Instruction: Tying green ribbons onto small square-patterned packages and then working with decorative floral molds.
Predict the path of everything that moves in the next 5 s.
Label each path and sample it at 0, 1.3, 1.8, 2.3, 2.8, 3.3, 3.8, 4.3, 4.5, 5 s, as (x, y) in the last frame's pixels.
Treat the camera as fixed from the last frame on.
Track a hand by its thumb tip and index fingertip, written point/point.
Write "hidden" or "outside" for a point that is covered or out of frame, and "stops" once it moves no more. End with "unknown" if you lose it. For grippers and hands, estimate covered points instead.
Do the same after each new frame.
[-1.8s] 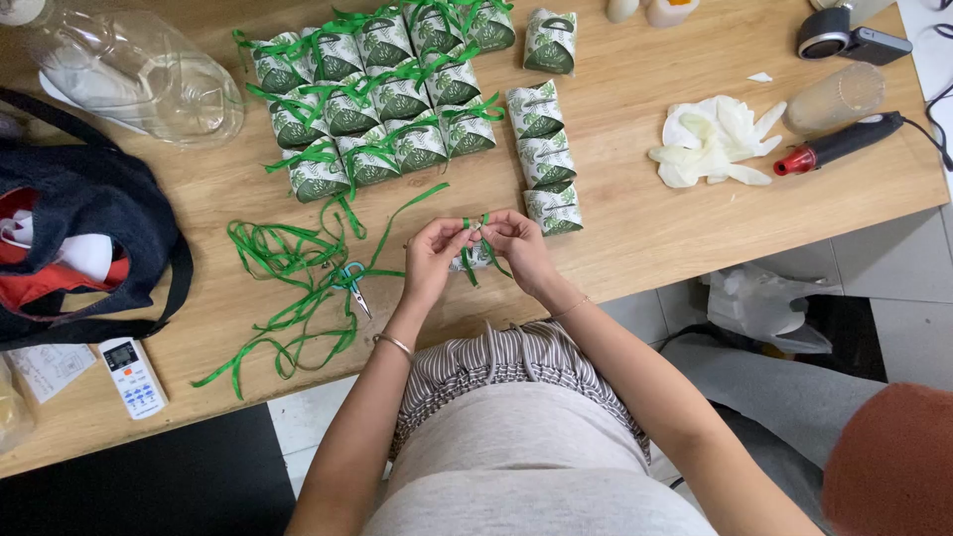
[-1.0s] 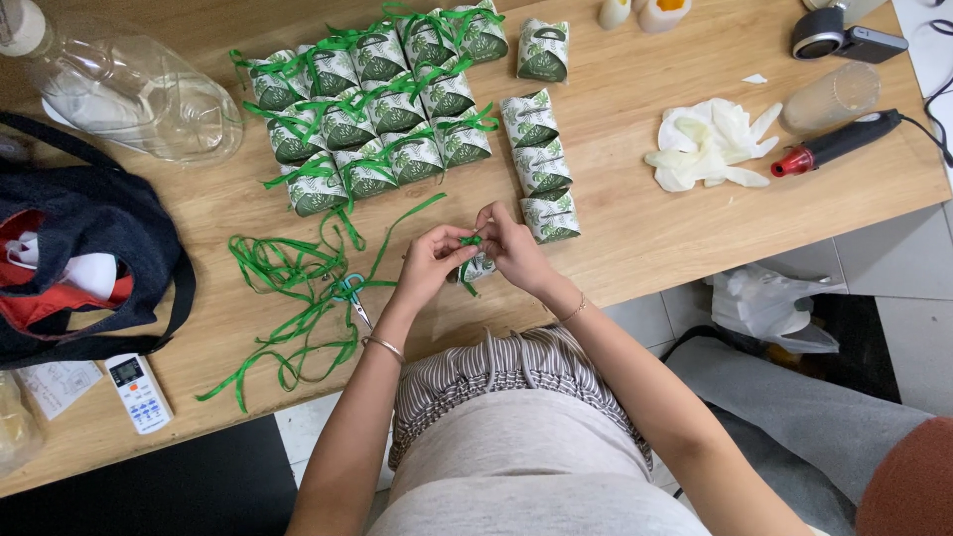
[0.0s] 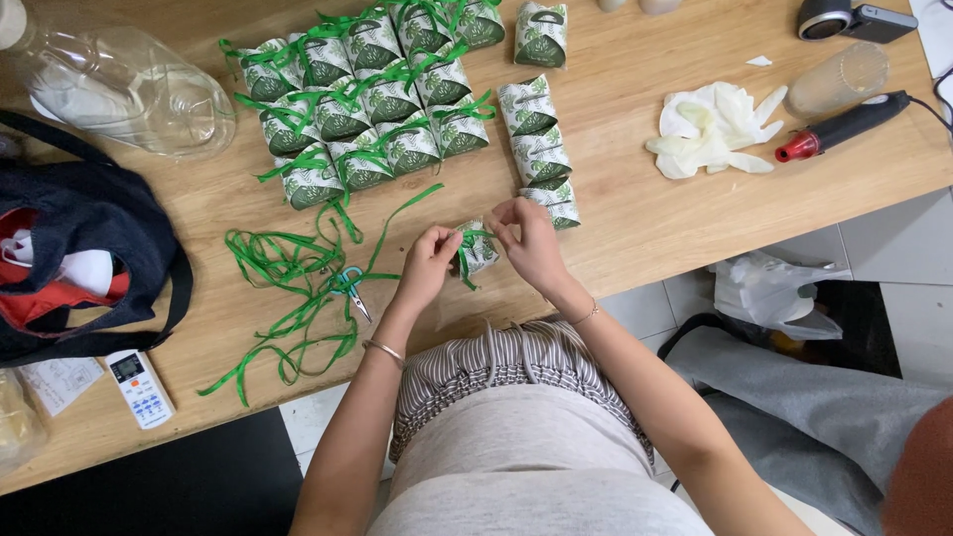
green patterned paper box: (474, 249) (466, 251) (464, 253) (462, 253) (488, 248) (566, 70) outside (516, 7) stops
green patterned paper box: (541, 34) (541, 34) (541, 34) (541, 34) (541, 34) (541, 34) (541, 34) outside outside (446, 173)
green ribbon strip: (469, 238) (464, 247) (463, 248) (466, 251) (487, 244) (578, 62) outside outside stops
left hand: (458, 235)/(455, 238) (443, 234)/(445, 240) (443, 235)/(444, 241) (430, 236)/(431, 243) (438, 250)/(435, 241) (445, 270)/(444, 265) (430, 280)/(427, 276) (430, 279)/(428, 276) (425, 272)/(422, 268) (368, 264)/(355, 255)
right hand: (491, 228)/(497, 221) (492, 252)/(496, 234) (485, 264)/(483, 265) (503, 259)/(503, 265) (490, 258)/(516, 238) (580, 96)/(574, 79) (529, 10)/(519, 1) outside outside (506, 165)/(497, 163)

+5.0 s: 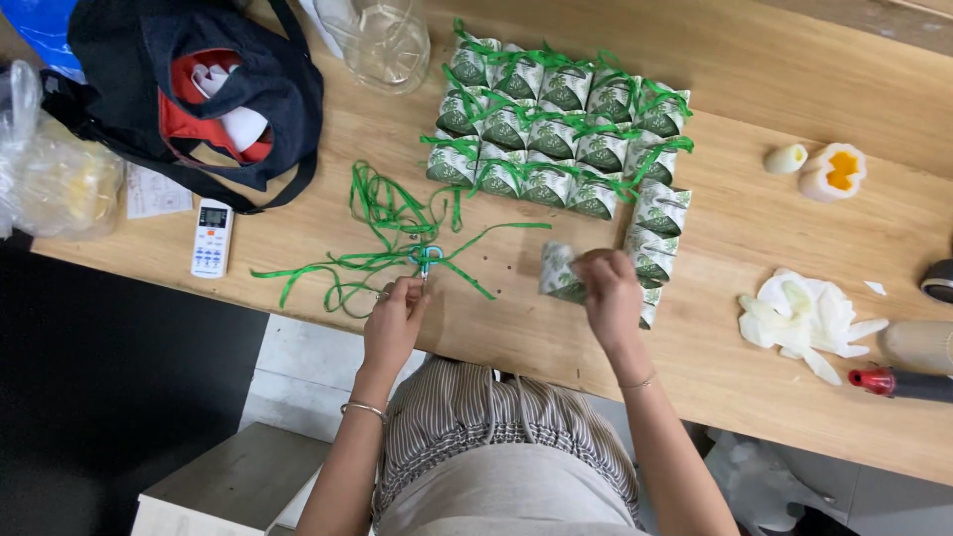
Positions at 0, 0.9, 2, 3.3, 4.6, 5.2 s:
green patterned paper box: (564, 272) (554, 283) (561, 296) (539, 306) (544, 321) (549, 314)
green ribbon strip: (484, 232) (512, 318) (535, 355) (544, 307) (554, 292) (534, 302)
left hand: (428, 299)/(421, 287) (511, 342)/(505, 340) (560, 302)/(561, 292) (503, 259)/(503, 267) (556, 300)/(558, 277) (549, 315)/(549, 299)
right hand: (587, 272)/(581, 267) (534, 291)/(521, 277) (570, 305)/(574, 302) (600, 334)/(595, 342) (561, 315)/(577, 298) (544, 328)/(546, 321)

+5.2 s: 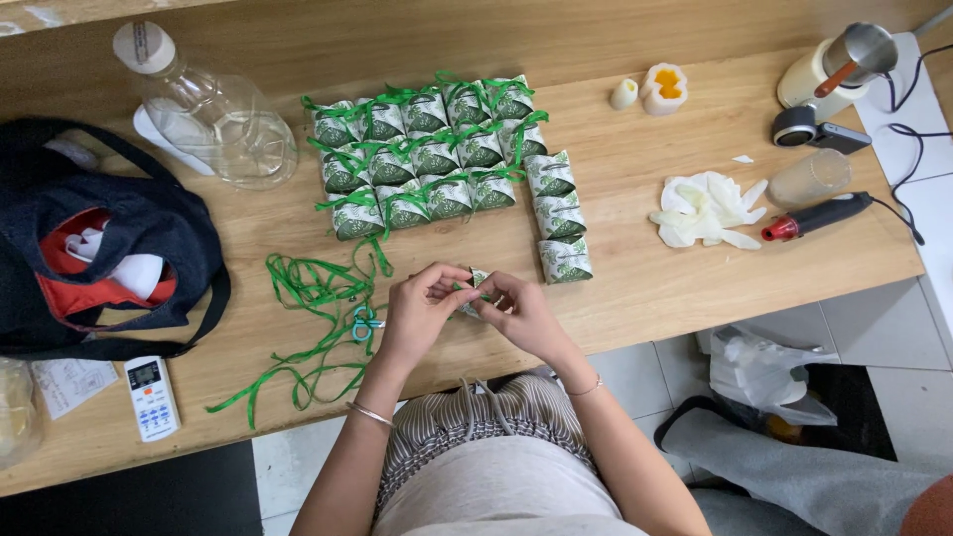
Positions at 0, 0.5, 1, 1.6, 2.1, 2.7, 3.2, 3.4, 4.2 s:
green ribbon strip: (468, 290) (470, 283) (469, 280) (478, 298) (479, 295) (482, 294) (497, 267) (495, 272) (468, 319)
left hand: (473, 293)/(467, 279) (468, 273)/(454, 261) (392, 259)/(371, 252) (375, 299)/(360, 298) (474, 311)/(465, 280) (464, 284)/(473, 289) (483, 269)/(487, 262) (485, 280)/(488, 272) (477, 297)/(478, 293)
right hand: (477, 307)/(476, 300) (481, 280)/(481, 282) (570, 304)/(577, 306) (587, 297)/(597, 303) (491, 308)/(499, 299) (512, 276)/(500, 280) (505, 274)/(500, 264) (504, 278)/(510, 267) (490, 306)/(481, 290)

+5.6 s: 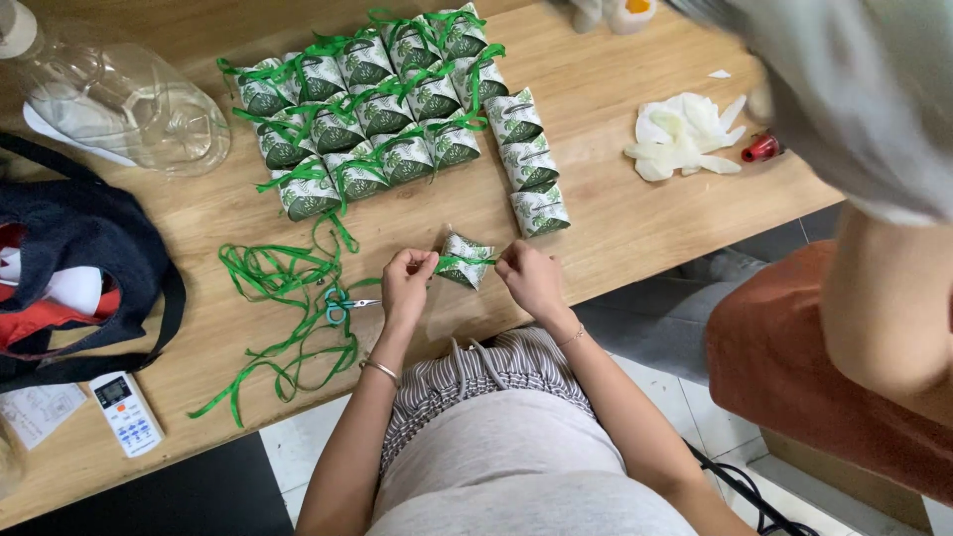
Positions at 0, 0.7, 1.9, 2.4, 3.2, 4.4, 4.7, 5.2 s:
green patterned paper box: (465, 261) (538, 264) (530, 145) (539, 144) stops
green patterned paper box: (529, 161) (584, 181) (591, 192) (611, 182) (609, 208) stops
green patterned paper box: (514, 116) (580, 138) (591, 162) (615, 142) (602, 167) stops
small teal scissors: (343, 305) (343, 305) (343, 305) (354, 275) (379, 274) (387, 305) stops
green ribbon strip: (463, 261) (547, 264) (548, 141) stops
green ribbon strip: hidden hidden hidden hidden hidden (447, 256) (461, 258) (473, 248)
left hand: (436, 255)/(434, 259) (515, 302)/(540, 248) (522, 148)/(527, 129) (420, 301)/(395, 274) (349, 294)/(338, 284) (313, 262)/(274, 239) (471, 275)/(460, 238) (395, 280)/(401, 288)
right hand: (497, 264)/(504, 264) (570, 188)/(585, 154) (572, 210)/(570, 165) (582, 201)/(586, 161) (430, 298)/(418, 282) (529, 237)/(522, 233) (494, 248)/(481, 243) (605, 213)/(597, 198)

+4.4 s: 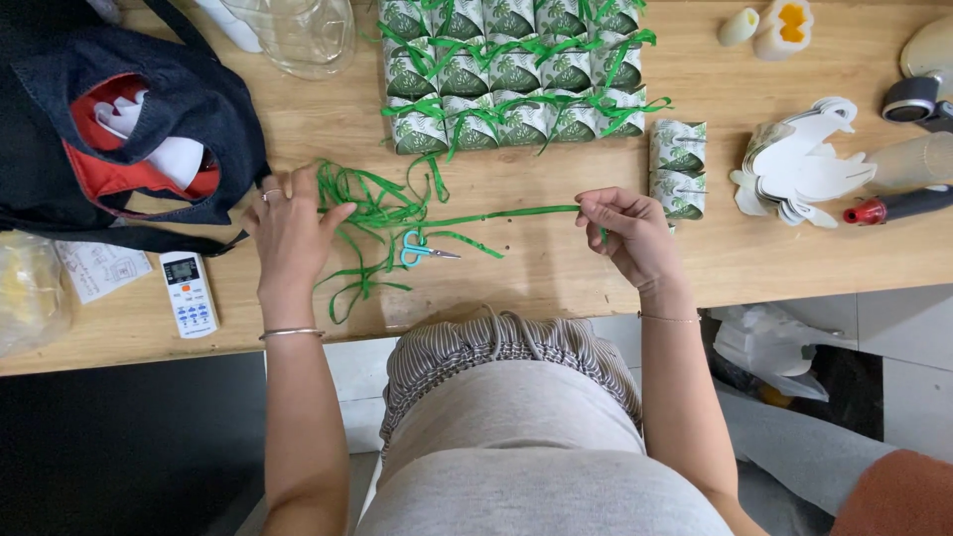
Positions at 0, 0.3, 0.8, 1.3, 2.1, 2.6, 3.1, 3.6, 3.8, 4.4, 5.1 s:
green patterned paper box: (669, 226) (669, 226) (669, 226) (669, 226) (604, 249) (561, 221) (578, 248) (583, 238) (585, 239) (601, 229) (598, 237)
green ribbon strip: (499, 214) (518, 216) (526, 209) (627, 195) (856, 398) (629, 239) (652, 252) (657, 239) (587, 243) (607, 221) (610, 210)
left hand: (359, 203)/(321, 173) (527, 235)/(518, 195) (441, 233)/(444, 243) (462, 274)/(453, 232) (588, 259)/(585, 246) (539, 245)/(529, 243) (568, 252)/(570, 239) (580, 242)/(571, 239) (543, 225)/(539, 230) (567, 193)/(573, 187) (613, 202)/(608, 200)
right hand: (589, 205)/(581, 200) (555, 209)/(543, 203) (671, 189)/(666, 173) (729, 266)/(735, 246) outside (556, 257)/(563, 247) (573, 255)/(571, 255) (585, 248)/(576, 246) (608, 251)/(608, 245) (656, 242)/(639, 206) (637, 191)/(627, 182)

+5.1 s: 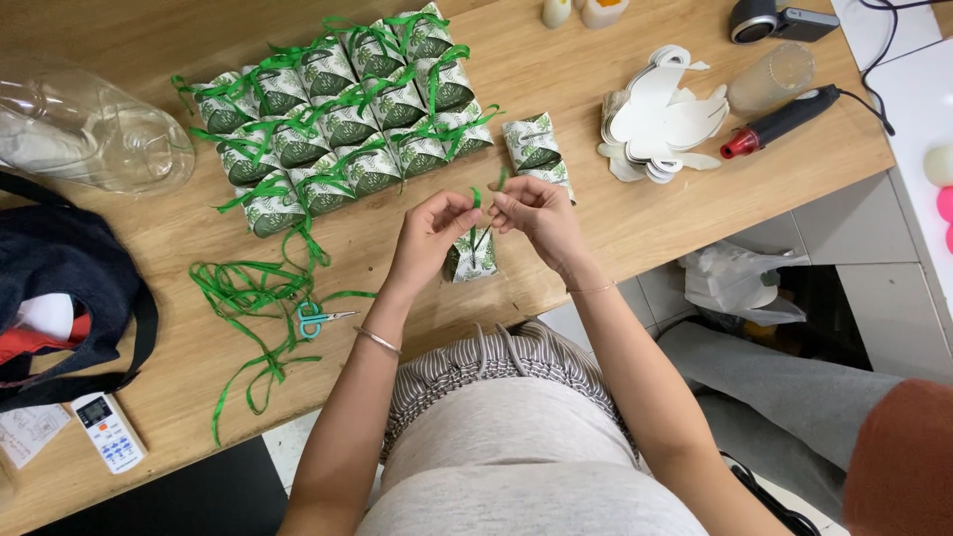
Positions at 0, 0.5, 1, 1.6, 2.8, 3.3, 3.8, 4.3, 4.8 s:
green ribbon strip: (479, 223) (478, 222) (469, 222) (462, 228) (470, 229) (464, 249) (470, 257) (476, 243) (467, 251)
left hand: (477, 215)/(475, 213) (479, 235)/(483, 218) (470, 225)/(470, 226) (463, 226)/(461, 226) (449, 220)/(446, 223) (374, 239)/(369, 243) (397, 241)/(378, 235) (477, 264)/(475, 238) (456, 236)/(462, 243)
right hand: (502, 198)/(493, 188) (497, 223)/(494, 199) (478, 238)/(483, 191) (476, 232)/(463, 204) (497, 236)/(500, 234) (563, 251)/(559, 254) (563, 257)/(576, 246) (483, 260)/(489, 253) (493, 236)/(481, 238)

